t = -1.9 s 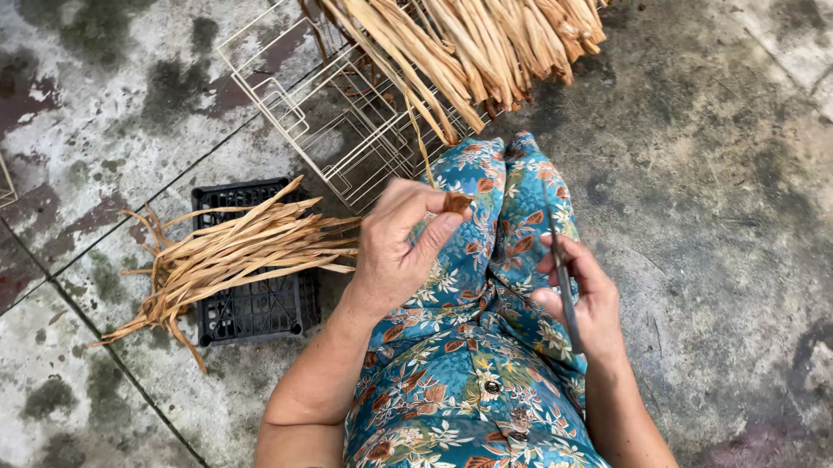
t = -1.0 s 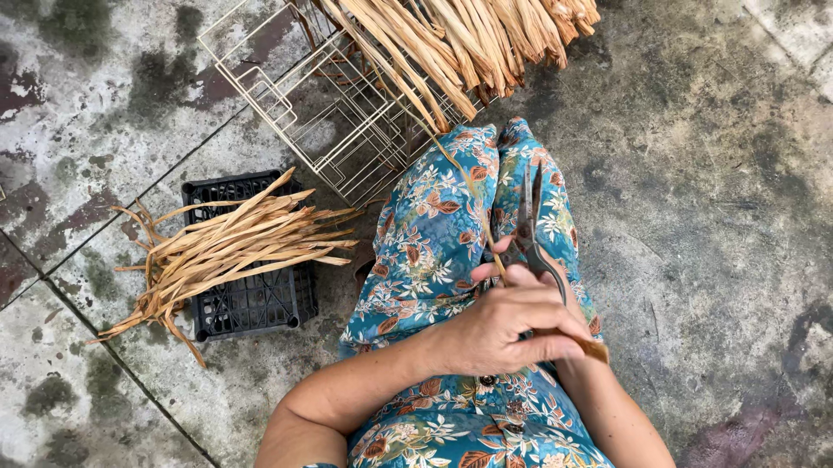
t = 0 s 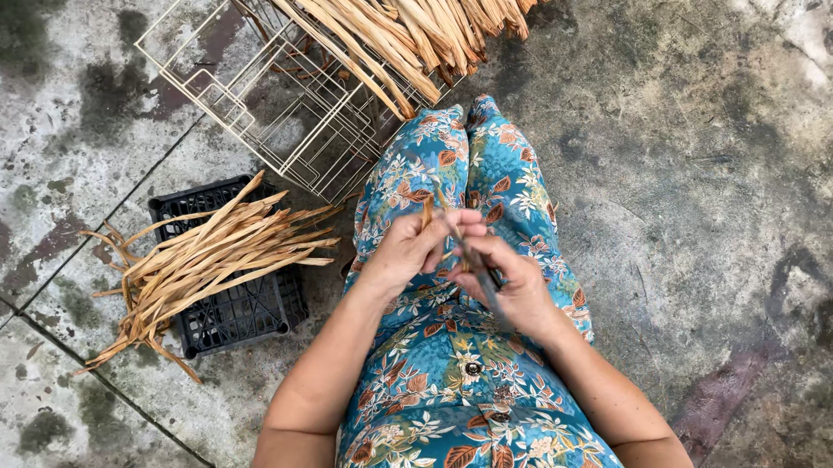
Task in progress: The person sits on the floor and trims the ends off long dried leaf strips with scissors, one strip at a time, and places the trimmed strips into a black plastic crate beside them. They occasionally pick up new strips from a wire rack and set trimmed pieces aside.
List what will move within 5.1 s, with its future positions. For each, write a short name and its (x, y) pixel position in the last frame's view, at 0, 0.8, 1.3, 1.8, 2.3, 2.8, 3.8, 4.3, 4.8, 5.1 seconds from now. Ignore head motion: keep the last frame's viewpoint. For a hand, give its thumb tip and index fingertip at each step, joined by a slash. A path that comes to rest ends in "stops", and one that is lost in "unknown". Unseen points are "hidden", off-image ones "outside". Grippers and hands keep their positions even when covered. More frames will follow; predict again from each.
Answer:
black-handled metal scissors: (476, 264) (519, 244) (537, 217) (537, 203) (533, 205) (535, 204) (526, 255) (550, 227) (590, 199) (658, 199)
thin dried leaf strip: (440, 214) (459, 236) (349, 239) hidden hidden hidden hidden hidden hidden hidden
thin dried leaf strip: hidden hidden (308, 76) (308, 76) (308, 76) (308, 76) (318, 220) (365, 201) (546, 211) (535, 255)
left hand: (449, 218)/(468, 215) (474, 227)/(482, 223) (188, 188)/(204, 158) outside (315, 145)/(314, 128) (374, 123)/(372, 88) (482, 223)/(483, 203) (525, 264)/(536, 247) (518, 374)/(535, 375) (403, 292)/(415, 284)
right hand: (459, 280)/(461, 246) (496, 276)/(503, 243) (517, 238)/(517, 223) (520, 221)/(517, 211) (518, 218)/(514, 209) (519, 216)/(515, 208) (500, 298)/(510, 235) (519, 253)/(519, 225) (554, 224)/(561, 201) (603, 209)/(618, 193)

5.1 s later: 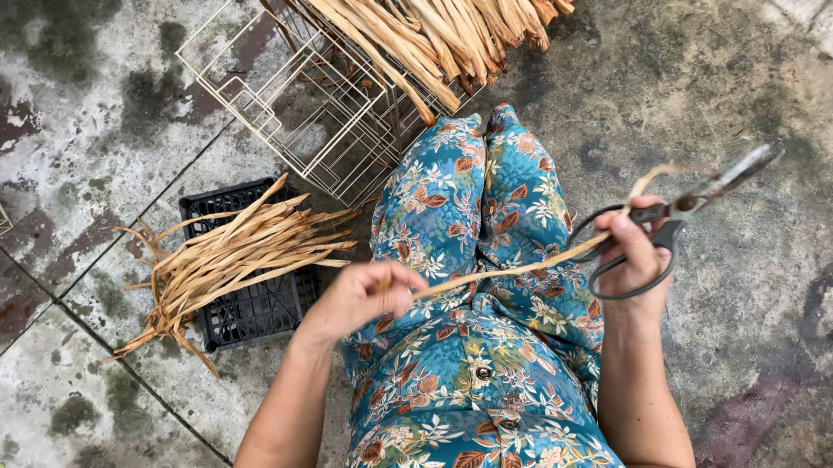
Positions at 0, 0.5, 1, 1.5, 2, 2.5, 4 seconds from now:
black-handled metal scissors: (677, 211) (487, 274) (553, 248) (568, 231) (574, 218) (563, 219) (546, 217)
thin dried leaf strip: (547, 263) (459, 217) (463, 233) (437, 262) outside hidden hidden
long dried leaf strip: (387, 68) (387, 68) (387, 68) (387, 68) (387, 68) (387, 68) (65, 159)
left hand: (415, 295)/(427, 288) (464, 212)/(488, 204) (470, 234)/(487, 224) (453, 227)/(468, 219) outside (244, 255)/(202, 225) (133, 320)/(62, 289)
right hand: (619, 219)/(636, 204) (471, 304)/(471, 275) (523, 272)/(533, 231) (540, 251)/(544, 233) (552, 233)/(552, 221) (540, 232)/(538, 222) (525, 229)/(523, 220)

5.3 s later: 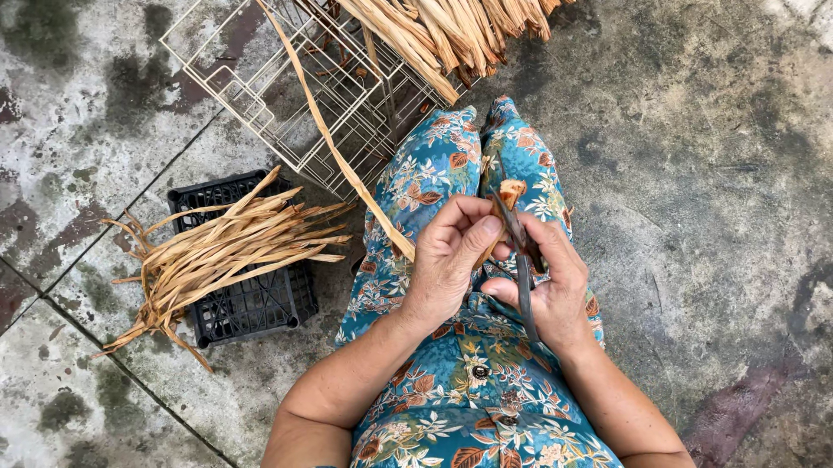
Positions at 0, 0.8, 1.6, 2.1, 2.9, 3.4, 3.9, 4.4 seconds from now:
black-handled metal scissors: (519, 247) (563, 226) (676, 276) (564, 234) (573, 218) (576, 201) (587, 190) (578, 182)
long dried leaf strip: (358, 185) (352, 190) (417, 217) (423, 275) (445, 284) (408, 268) (184, 201) (126, 234)
left hand: (489, 223)/(497, 215) (509, 231)/(511, 217) (349, 137)/(368, 120) (400, 147)/(414, 120) (442, 223)/(464, 211) (510, 298)/(522, 257) (194, 203)/(191, 186) (138, 235)/(110, 205)
right hand: (479, 288)/(517, 217) (514, 263)/(541, 215) (660, 309)/(637, 271) (549, 269)/(548, 218) (561, 238)/(557, 219) (572, 208)/(557, 201) (588, 197)/(566, 195) (576, 190)/(557, 188)

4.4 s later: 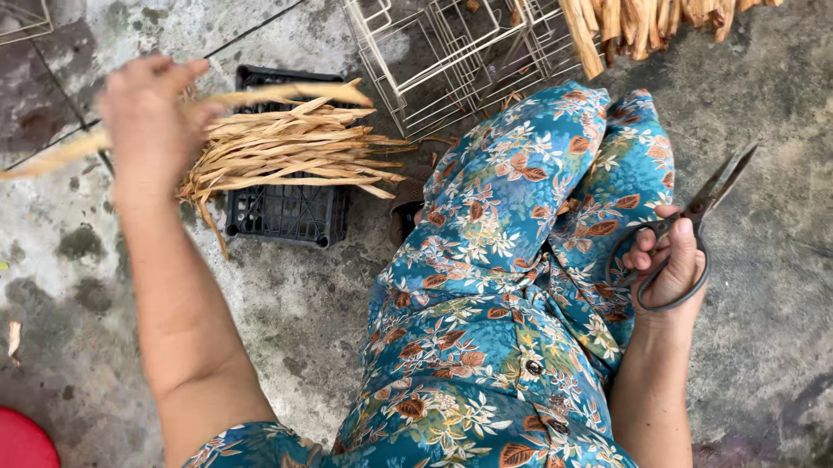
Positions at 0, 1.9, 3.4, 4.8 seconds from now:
black-handled metal scissors: (691, 216) (666, 216) (640, 272) (754, 441)
long dried leaf strip: hidden hidden (513, 104) (477, 220)
right hand: (688, 224)/(662, 212) (650, 215)/(639, 204) (591, 292)/(626, 253) (721, 454)/(696, 425)

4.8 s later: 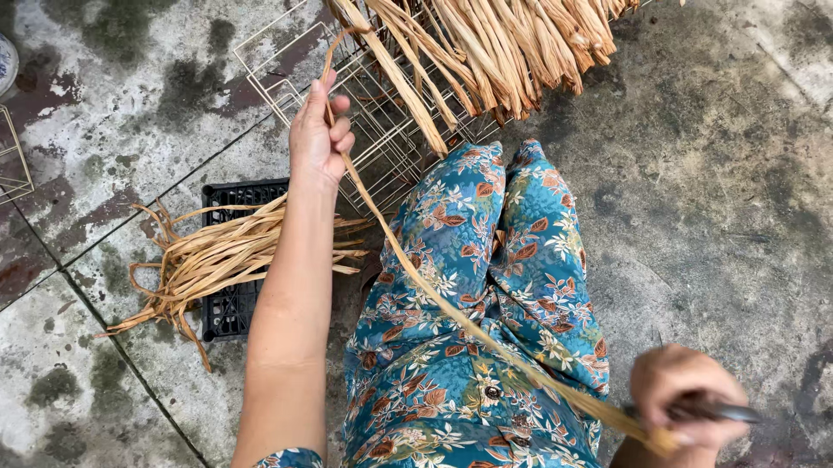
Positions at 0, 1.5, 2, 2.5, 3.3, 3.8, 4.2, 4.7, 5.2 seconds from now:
black-handled metal scissors: (696, 409) (603, 245) (607, 234) (605, 228) (582, 231) (581, 230) (581, 230) (565, 248) (567, 275)
long dried leaf strip: (410, 266) (443, 291) (276, 175) (103, 181) hidden hidden hidden hidden hidden
wide dried leaf strip: (397, 81) (397, 81) (397, 81) (397, 81) (397, 81) (253, 29) (311, 116) (379, 220) (423, 265)
left hand: (324, 83)/(341, 74) (509, 341)/(523, 316) (261, 204)/(261, 196) (59, 213)/(41, 195) (422, 136)/(433, 128) (230, 95)/(226, 79) unknown
right hand: (674, 430)/(649, 410) (612, 253)/(582, 239) (617, 242)/(587, 235) (618, 237)/(586, 235) (580, 237)/(563, 230) (577, 233)/(560, 226) (577, 233)/(560, 225) (546, 265)/(552, 234) (520, 321)/(570, 249)

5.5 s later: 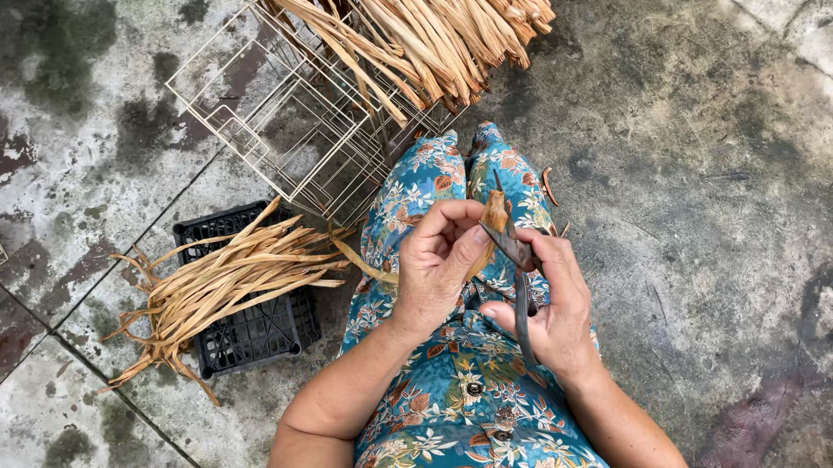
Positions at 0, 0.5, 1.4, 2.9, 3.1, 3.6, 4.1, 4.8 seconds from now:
black-handled metal scissors: (519, 257) (540, 256) (638, 214) (562, 255) (584, 249) (771, 267) (754, 238) (578, 246)
wide dried leaf strip: (388, 277) (396, 276) (423, 274) (401, 288) (412, 290) (492, 260) (412, 291) (372, 335)
left hand: (483, 232)/(486, 215) (496, 249)/(498, 216) (514, 269)/(513, 227) (517, 247)/(514, 232) (518, 277)/(523, 256) (373, 213)/(393, 209) (180, 238)/(202, 209) (366, 242)/(378, 236)
right hand: (477, 308)/(523, 229) (516, 301)/(517, 242) (561, 242)/(591, 199) (515, 281)/(536, 244) (531, 268)/(555, 233) (697, 286)/(712, 248) (697, 244)/(711, 216) (568, 277)/(571, 237)

